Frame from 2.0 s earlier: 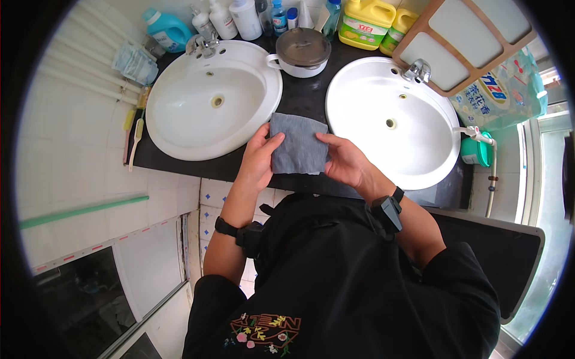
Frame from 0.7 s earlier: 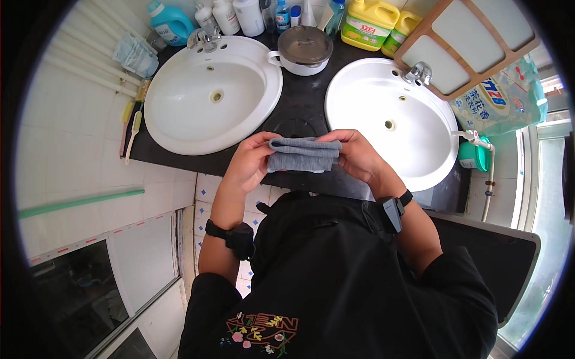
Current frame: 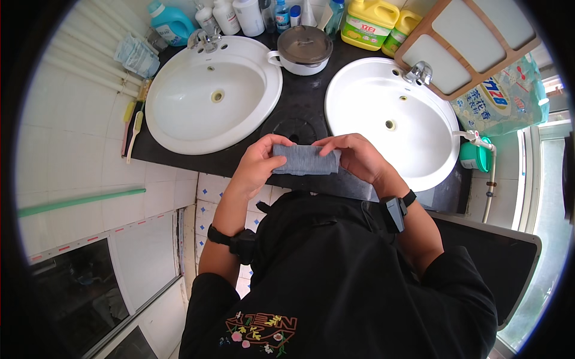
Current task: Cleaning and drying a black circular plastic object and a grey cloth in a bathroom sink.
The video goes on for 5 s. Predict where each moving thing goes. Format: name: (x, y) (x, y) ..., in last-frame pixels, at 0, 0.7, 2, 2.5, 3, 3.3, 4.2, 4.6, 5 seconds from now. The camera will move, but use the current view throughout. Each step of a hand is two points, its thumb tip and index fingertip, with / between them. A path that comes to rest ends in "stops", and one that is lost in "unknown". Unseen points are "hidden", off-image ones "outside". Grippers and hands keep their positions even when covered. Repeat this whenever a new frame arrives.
grey cloth: (305, 160) (318, 154) (300, 108) (299, 148) (298, 158) (279, 163) (317, 159) (288, 125) (283, 120)
left hand: (285, 160)/(289, 144) (312, 160)/(310, 154) (273, 156)/(262, 137) (263, 165)/(262, 140) (276, 162)/(265, 138) (269, 166)/(263, 138) (263, 165)/(266, 139) (256, 157)/(267, 136) (256, 162)/(268, 137)
right hand: (329, 150)/(321, 149) (336, 138)/(328, 141) (313, 122)/(307, 112) (319, 153)/(308, 146) (318, 164)/(306, 157) (293, 169)/(284, 162) (338, 166)/(321, 158) (302, 137)/(293, 127) (297, 136)/(284, 125)

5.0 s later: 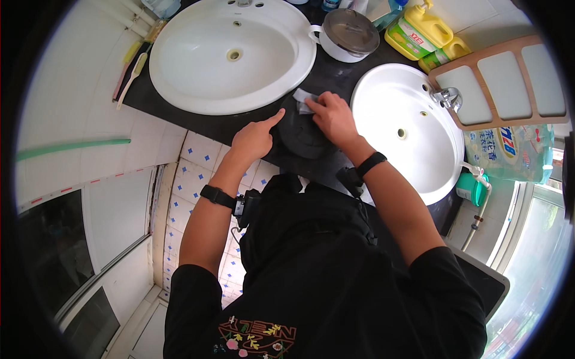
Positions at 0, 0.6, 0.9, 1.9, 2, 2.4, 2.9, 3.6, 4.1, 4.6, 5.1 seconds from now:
grey cloth: (305, 100) (332, 118) (323, 146) (325, 132) (326, 132) (331, 132) (350, 110) (350, 105) (358, 115) (358, 115) (317, 119)
black round plastic disc: (305, 127) (305, 127) (305, 127) (305, 127) (318, 131) (332, 137) (345, 133) (372, 136) (368, 139) (362, 140) (326, 140)
left hand: (265, 136)/(283, 113) (267, 138)/(283, 111) (282, 134)/(286, 107) (276, 128)/(269, 114) (277, 122)/(276, 121) (295, 127)/(279, 123) (308, 132)/(287, 121) (322, 146)/(306, 124) (314, 144)/(296, 121) (306, 139)/(292, 122) (262, 120)/(269, 119)
right hand: (315, 120)/(305, 105) (342, 136)/(334, 120) (340, 160)/(327, 148) (335, 146)/(328, 133) (337, 146)/(330, 133) (341, 147)/(334, 132) (353, 113)/(350, 108) (347, 114)/(340, 109) (370, 112)/(366, 102) (367, 112)/(362, 101) (316, 135)/(309, 120)

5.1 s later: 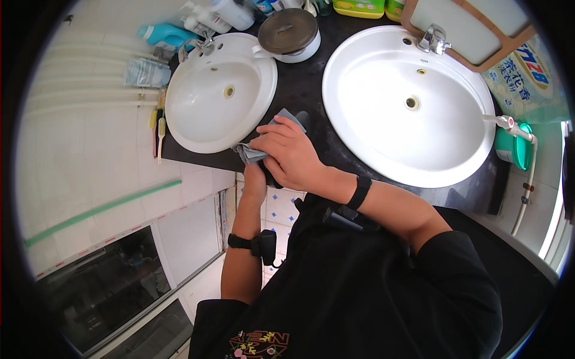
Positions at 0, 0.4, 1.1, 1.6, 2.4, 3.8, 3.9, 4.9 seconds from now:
grey cloth: (268, 137) (276, 143) (298, 84) (306, 96) (288, 107) (324, 84) (329, 84) (225, 150)
black round plastic disc: (280, 153) (283, 169) (300, 141) (298, 151) (295, 162) (308, 180) (312, 181) (217, 198)
left hand: (241, 148)/(261, 140) (237, 144)/(279, 137) (248, 131)/(290, 119) (301, 204)/(288, 138) (310, 205)/(290, 143) (302, 265)/(295, 157) (303, 267)/(298, 158) (210, 248)/(242, 156)
right hand: (273, 150)/(257, 142) (292, 146)/(278, 137) (312, 79)/(306, 86) (314, 104)/(298, 107) (307, 116)/(296, 112) (369, 106)/(326, 85) (376, 110)/(331, 84) (239, 185)/(241, 129)

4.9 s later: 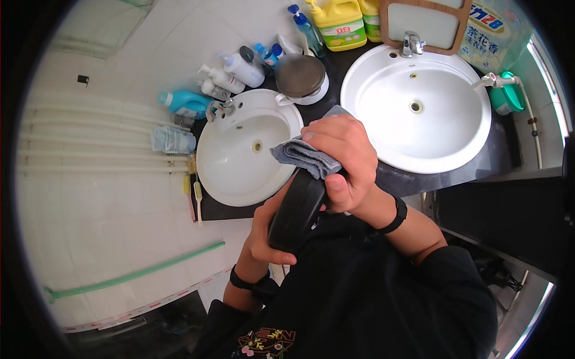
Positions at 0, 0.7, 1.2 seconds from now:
grey cloth: (306, 154) (350, 133) (323, 199)
black round plastic disc: (302, 203) (328, 235) (330, 168)
left hand: (295, 263)/(304, 178) (339, 255)/(329, 196) (338, 247)/(319, 203)
right hand: (326, 177)/(313, 138) (349, 199)/(326, 178) (334, 216)/(312, 201)

